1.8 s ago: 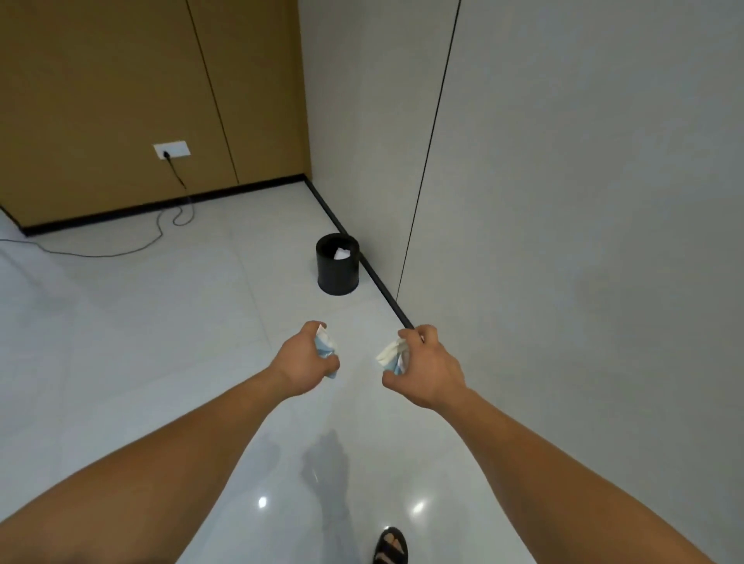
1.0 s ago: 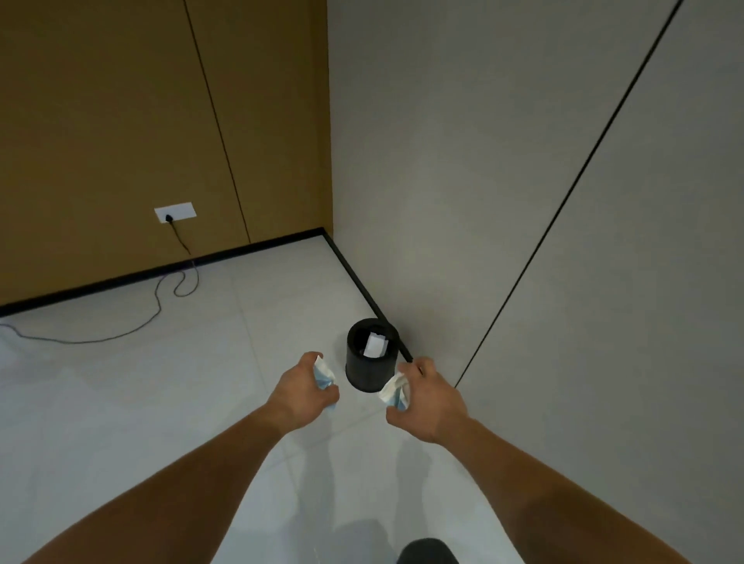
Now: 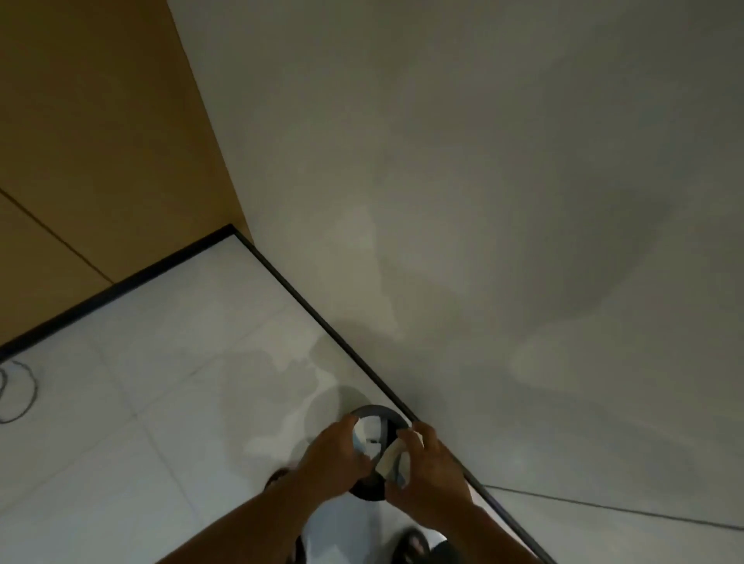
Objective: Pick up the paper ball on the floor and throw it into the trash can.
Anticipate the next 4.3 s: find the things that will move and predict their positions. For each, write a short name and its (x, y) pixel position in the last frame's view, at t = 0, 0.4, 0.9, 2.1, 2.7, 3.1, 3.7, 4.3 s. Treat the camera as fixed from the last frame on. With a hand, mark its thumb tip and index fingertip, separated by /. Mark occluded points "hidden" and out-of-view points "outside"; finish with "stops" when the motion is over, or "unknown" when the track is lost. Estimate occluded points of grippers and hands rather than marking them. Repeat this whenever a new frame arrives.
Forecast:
crumpled white paper ball with blue print: (393, 462) (385, 436) hidden hidden hidden hidden hidden hidden
left hand: (374, 454)/(355, 409) (369, 459)/(361, 425) (404, 446)/(401, 403) unknown
right hand: (377, 480)/(398, 426) (376, 461)/(397, 428) (422, 469)/(457, 434) unknown

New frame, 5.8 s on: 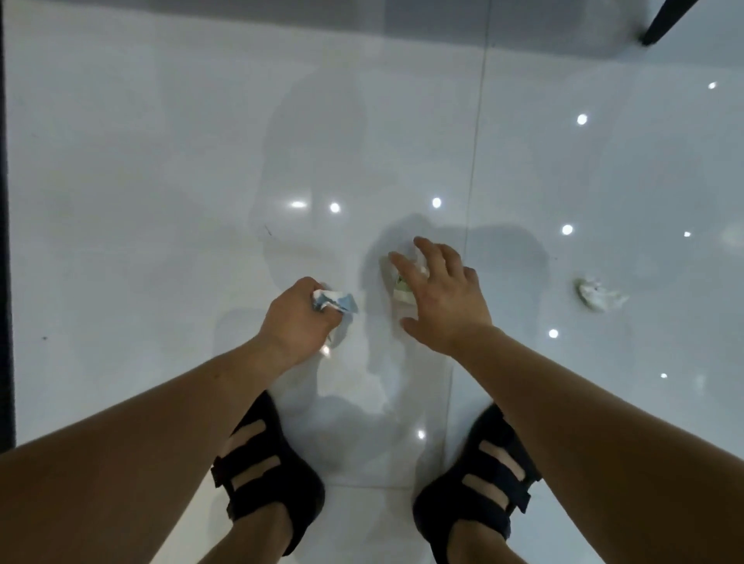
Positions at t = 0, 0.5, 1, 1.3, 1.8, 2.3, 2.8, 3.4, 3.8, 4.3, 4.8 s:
crumpled blue-white paper ball: (334, 302) (253, 269) hidden hidden hidden hidden hidden hidden hidden outside hidden
crumpled green-white paper ball: (405, 287) (400, 284) hidden hidden hidden hidden hidden hidden hidden outside outside
left hand: (334, 308)/(329, 299) (222, 280)/(236, 247) unknown
right hand: (402, 317)/(397, 252) (383, 308)/(377, 223) unknown

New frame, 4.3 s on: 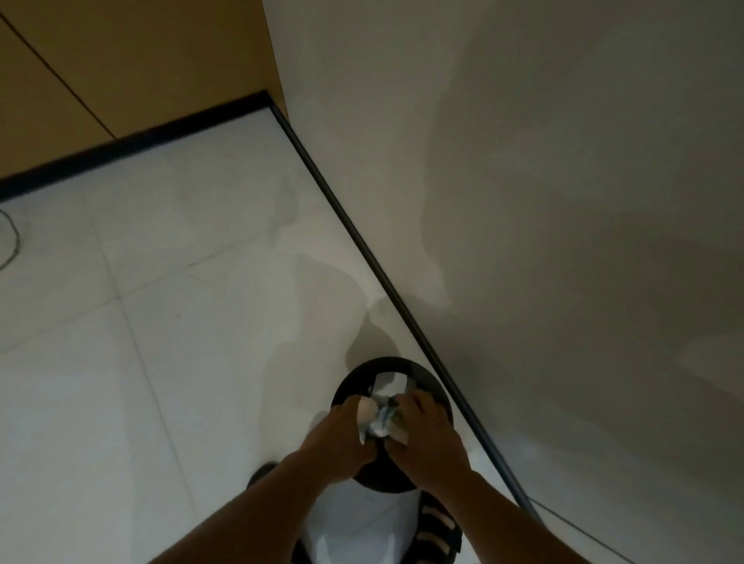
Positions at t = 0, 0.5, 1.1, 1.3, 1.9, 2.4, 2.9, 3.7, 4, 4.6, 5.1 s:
crumpled green-white paper ball: (394, 422) (400, 396) hidden hidden hidden hidden hidden hidden hidden hidden hidden
left hand: (376, 441)/(366, 404) (388, 423)/(366, 352) unknown
right hand: (382, 434)/(396, 390) (414, 446)/(441, 379) unknown

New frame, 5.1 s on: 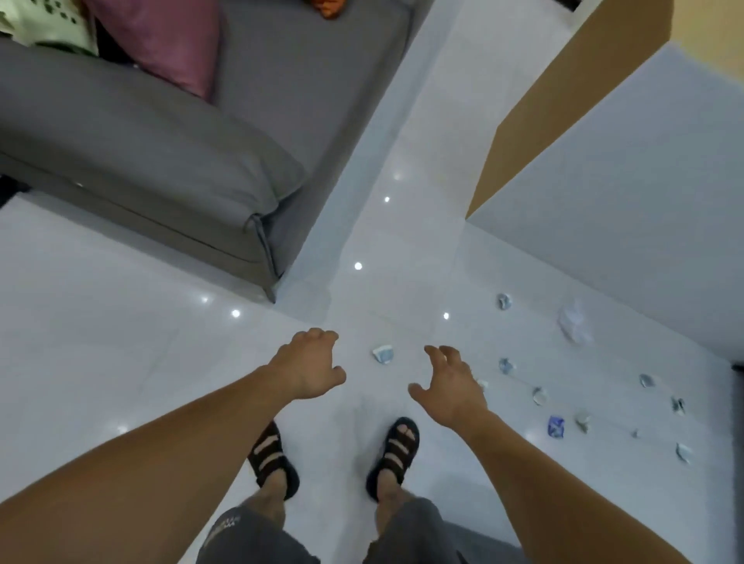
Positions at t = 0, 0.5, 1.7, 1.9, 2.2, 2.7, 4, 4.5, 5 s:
flattened blue-white paper ball: (384, 354) (384, 354) (264, 414) (214, 467) (195, 474) (188, 475) hidden hidden hidden
small white paper ball: (210, 402) (210, 402) (210, 402) (210, 402) (210, 402) (212, 428) hidden hidden hidden
left hand: (343, 368)/(334, 329) (380, 363)/(367, 346) (251, 415)/(251, 412) (198, 477)/(196, 471) (179, 486)/(180, 480) (172, 485)/(174, 483) unknown
right hand: (411, 381)/(429, 344) (404, 363)/(406, 336) (290, 406)/(272, 370) (248, 422)/(230, 391) (210, 426)/(192, 404) (210, 431)/(208, 427) unknown

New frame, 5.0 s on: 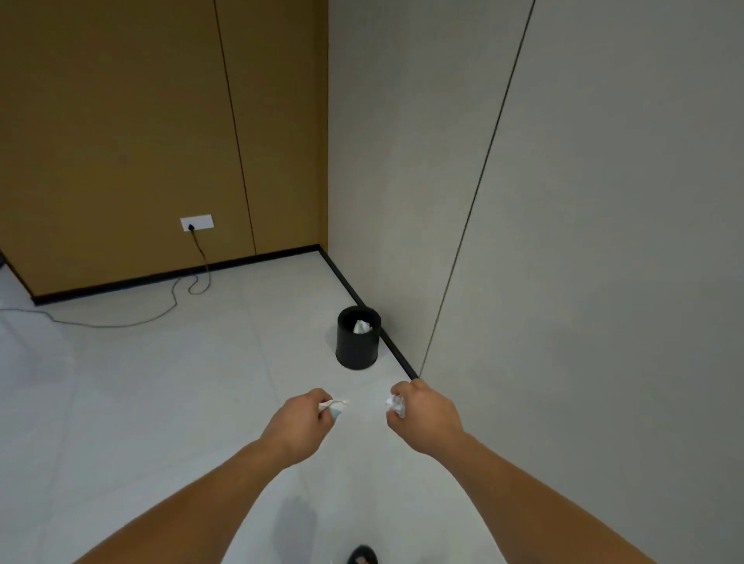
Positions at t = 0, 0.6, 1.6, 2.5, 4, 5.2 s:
flattened blue-white paper ball: (335, 407) (320, 272) (358, 268) hidden hidden hidden
small white paper ball: (396, 405) (357, 272) (370, 269) hidden hidden hidden
left hand: (336, 404)/(331, 406) (319, 270)/(318, 274) (357, 264)/(356, 267) (366, 264)/(371, 265) (353, 373)/(386, 397) unknown
right hand: (391, 406)/(392, 387) (353, 272)/(356, 267) (367, 265)/(371, 268) (371, 275)/(386, 280) (294, 404)/(286, 458) unknown

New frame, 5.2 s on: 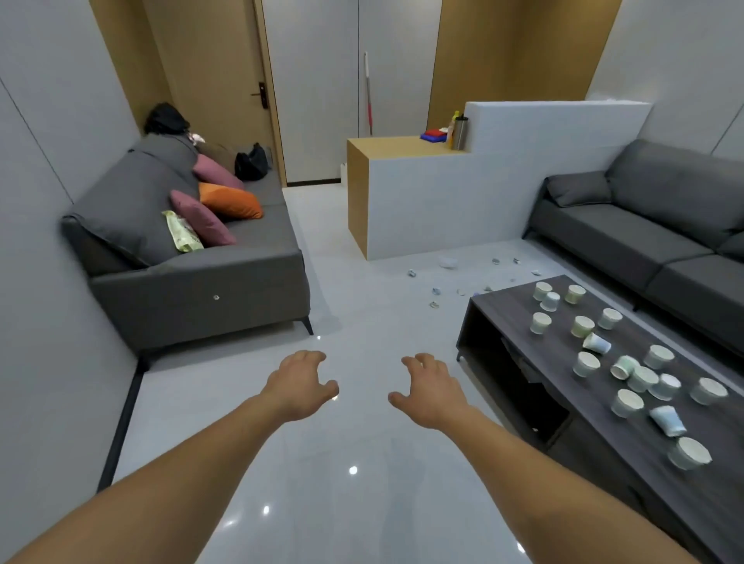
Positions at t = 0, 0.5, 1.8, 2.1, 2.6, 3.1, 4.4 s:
crumpled green-white paper ball: (434, 305) (434, 305) (434, 305) (434, 305) (434, 305) (434, 304) (448, 238)
crumpled blue-white paper ball: (436, 292) (436, 292) (436, 292) (436, 292) (436, 292) (436, 292) (459, 249)
left hand: (334, 380)/(320, 352) (331, 273)/(325, 261) (421, 194)/(420, 193) (438, 200)/(436, 201) (441, 253)/(440, 255) (427, 294)/(426, 296) (449, 241)/(447, 239)
right hand: (391, 391)/(406, 355) (374, 292)/(388, 276) (441, 210)/(452, 208) (451, 214)/(459, 214) (443, 265)/(452, 268) (430, 305)/(438, 306) (456, 249)/(461, 249)

